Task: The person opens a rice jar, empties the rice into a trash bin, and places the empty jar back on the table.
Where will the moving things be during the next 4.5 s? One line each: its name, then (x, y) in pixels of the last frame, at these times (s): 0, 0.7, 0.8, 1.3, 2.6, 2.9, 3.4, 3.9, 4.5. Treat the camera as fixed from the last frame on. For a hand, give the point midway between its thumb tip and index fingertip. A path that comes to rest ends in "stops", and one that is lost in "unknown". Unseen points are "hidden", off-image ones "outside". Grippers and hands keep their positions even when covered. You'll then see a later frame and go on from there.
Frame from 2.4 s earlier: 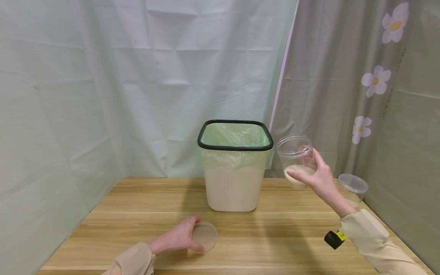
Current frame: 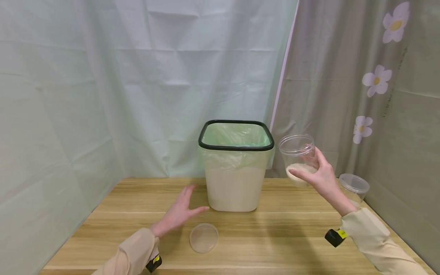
open clear plastic jar: (300, 160) (299, 159) (299, 158) (300, 155) (295, 149) (296, 148) (295, 148) (295, 144) hidden
left hand: (194, 196) (191, 176) (191, 173) (191, 158) (197, 133) (199, 129) stops
right hand: (293, 158) (292, 156) (292, 156) (293, 153) (289, 146) (288, 146) (288, 147) (288, 142) unknown

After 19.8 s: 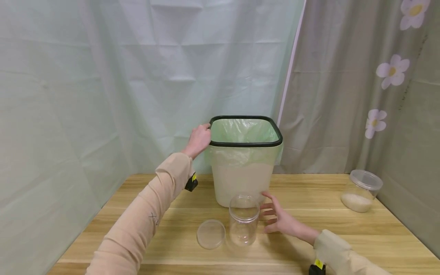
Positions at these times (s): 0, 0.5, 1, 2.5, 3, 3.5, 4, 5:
right hand: (255, 211) (285, 184) (311, 171) (366, 181) (364, 188) (360, 189) (358, 189) (350, 187)

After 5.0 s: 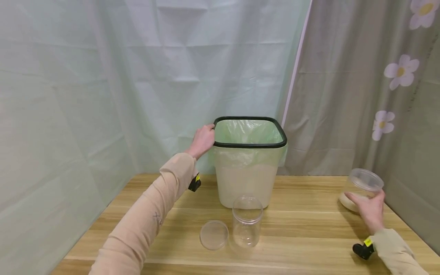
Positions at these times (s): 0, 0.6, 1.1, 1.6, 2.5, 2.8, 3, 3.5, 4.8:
lidded clear jar of rice: (361, 191) (343, 180) (333, 175) (319, 174) (298, 177) (295, 176) (294, 175) (291, 176) (275, 175)
left hand: (206, 127) (206, 126) (206, 127) (206, 126) (206, 126) (206, 126) (205, 125) (204, 124) (249, 168)
right hand: (357, 190) (337, 179) (325, 174) (311, 172) (291, 176) (287, 176) (286, 175) (283, 175) (268, 175)

